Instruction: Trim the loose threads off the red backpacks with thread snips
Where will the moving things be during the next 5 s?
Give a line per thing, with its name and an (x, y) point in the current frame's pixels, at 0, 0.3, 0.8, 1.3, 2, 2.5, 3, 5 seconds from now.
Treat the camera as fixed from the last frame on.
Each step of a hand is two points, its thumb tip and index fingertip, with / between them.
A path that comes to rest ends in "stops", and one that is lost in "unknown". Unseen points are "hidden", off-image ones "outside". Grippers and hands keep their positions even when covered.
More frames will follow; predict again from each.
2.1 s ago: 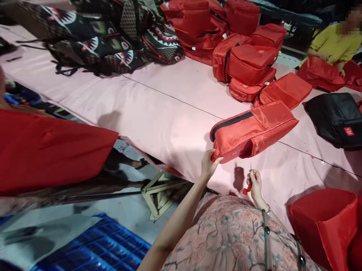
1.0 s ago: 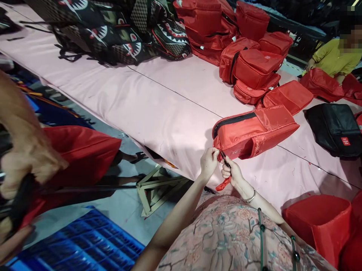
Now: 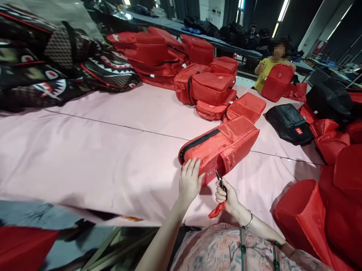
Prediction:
thread snips with red ribbon: (220, 181) (240, 175) (259, 156) (247, 172) (221, 182) (233, 168) (194, 203) hidden
red backpack: (219, 149) (215, 152) (202, 162) (195, 164) (182, 164) (182, 163) (186, 171) hidden
left hand: (200, 173)/(199, 162) (187, 176)/(195, 163) (152, 181)/(161, 167) (187, 169)/(186, 160) (178, 174)/(178, 166) (184, 184)/(174, 175) (164, 209)/(167, 208) unknown
right hand: (223, 179)/(218, 186) (242, 173)/(237, 177) (259, 155)/(254, 154) (238, 172)/(242, 171) (215, 183)/(216, 188) (228, 168)/(228, 175) (192, 202)/(196, 206) (329, 181)/(327, 177)

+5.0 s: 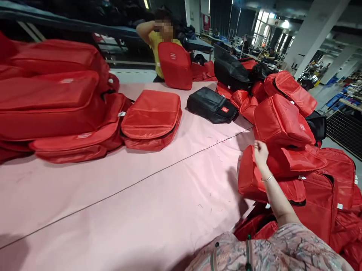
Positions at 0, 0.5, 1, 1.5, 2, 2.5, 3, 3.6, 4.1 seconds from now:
thread snips with red ribbon: hidden hidden (231, 150) (171, 258) (163, 228) (159, 250) (156, 249) (159, 243) (146, 263)
red backpack: (282, 123) (283, 125) (261, 133) (145, 206) (87, 235) (98, 227) (100, 225) (95, 230) (91, 236)
right hand: (256, 145)/(254, 142) (270, 121)/(275, 120) (238, 148)/(238, 148) (176, 240)/(176, 243) (159, 232)/(160, 232) (155, 258)/(162, 248) (155, 255)/(158, 244) (154, 252)/(163, 243) (139, 270)/(155, 256)

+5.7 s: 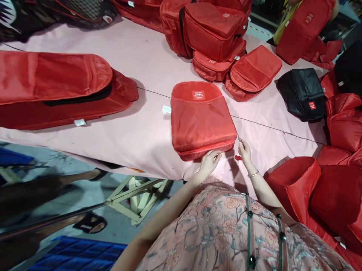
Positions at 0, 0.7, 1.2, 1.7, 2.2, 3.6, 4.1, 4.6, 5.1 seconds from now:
thread snips with red ribbon: hidden (222, 157) (219, 157) (220, 156) (219, 155) (222, 128) (190, 178) (222, 155) (223, 154)
red backpack: (201, 120) (188, 120) (188, 120) (188, 121) (189, 121) (187, 122) (173, 137) (172, 143) (173, 144)
left hand: (219, 156)/(222, 153) (211, 158)/(211, 159) (210, 159)/(211, 160) (211, 159)/(212, 160) (212, 160)/(212, 162) (184, 152)/(179, 141) (149, 140)/(146, 135) (209, 154)/(211, 153) (214, 155)/(212, 156)

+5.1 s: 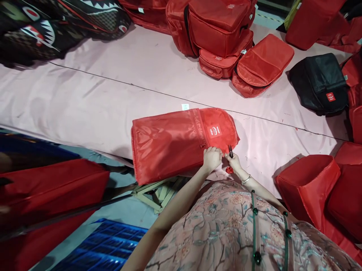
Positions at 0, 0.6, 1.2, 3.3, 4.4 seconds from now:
thread snips with red ribbon: (231, 152) (229, 157) (229, 157) (226, 140) (224, 141)
red backpack: (182, 143) (183, 142) (183, 142) (164, 143) (165, 143)
left hand: (221, 153)/(220, 154) (219, 153)/(219, 154) (220, 153)/(220, 154) (217, 144)/(218, 144) (217, 144)/(218, 145)
right hand: (225, 153)/(227, 158) (228, 159)/(230, 159) (228, 160)/(227, 156) (220, 141)/(222, 139) (227, 142)/(225, 141)

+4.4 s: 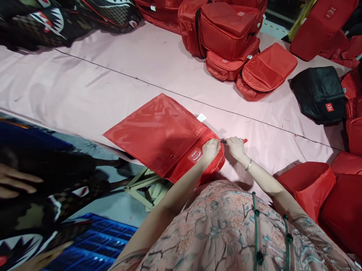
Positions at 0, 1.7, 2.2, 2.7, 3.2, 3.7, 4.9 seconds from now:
thread snips with red ribbon: (225, 142) (233, 158) (202, 145) (201, 146) (202, 141) (205, 148) (221, 152)
red backpack: (167, 139) (175, 139) (173, 136) (173, 136) (170, 137) (170, 136) (162, 139)
left hand: (218, 144)/(219, 145) (187, 169)/(193, 161) (203, 166)/(196, 152) (200, 168)/(195, 154) (197, 165)/(193, 155) (193, 148)/(195, 148) (158, 165)/(162, 164)
right hand: (229, 143)/(226, 142) (231, 156)/(233, 152) (202, 147)/(204, 143) (202, 148)/(202, 143) (202, 138)/(201, 140) (207, 150)/(208, 148) (219, 154)/(222, 151)

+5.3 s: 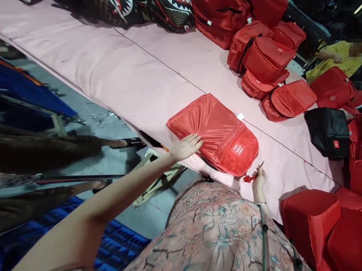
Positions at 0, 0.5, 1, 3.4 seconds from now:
thread snips with red ribbon: (259, 169) (279, 177) (266, 160) (236, 171)
red backpack: (214, 134) (238, 108) (230, 135) (208, 124)
left hand: (200, 148)/(205, 144) (203, 114)/(200, 119) (210, 155)/(209, 156) (201, 136)/(204, 135)
right hand: (261, 168)/(259, 168) (281, 175)/(278, 175) (269, 159)/(265, 160) (234, 166)/(234, 167)

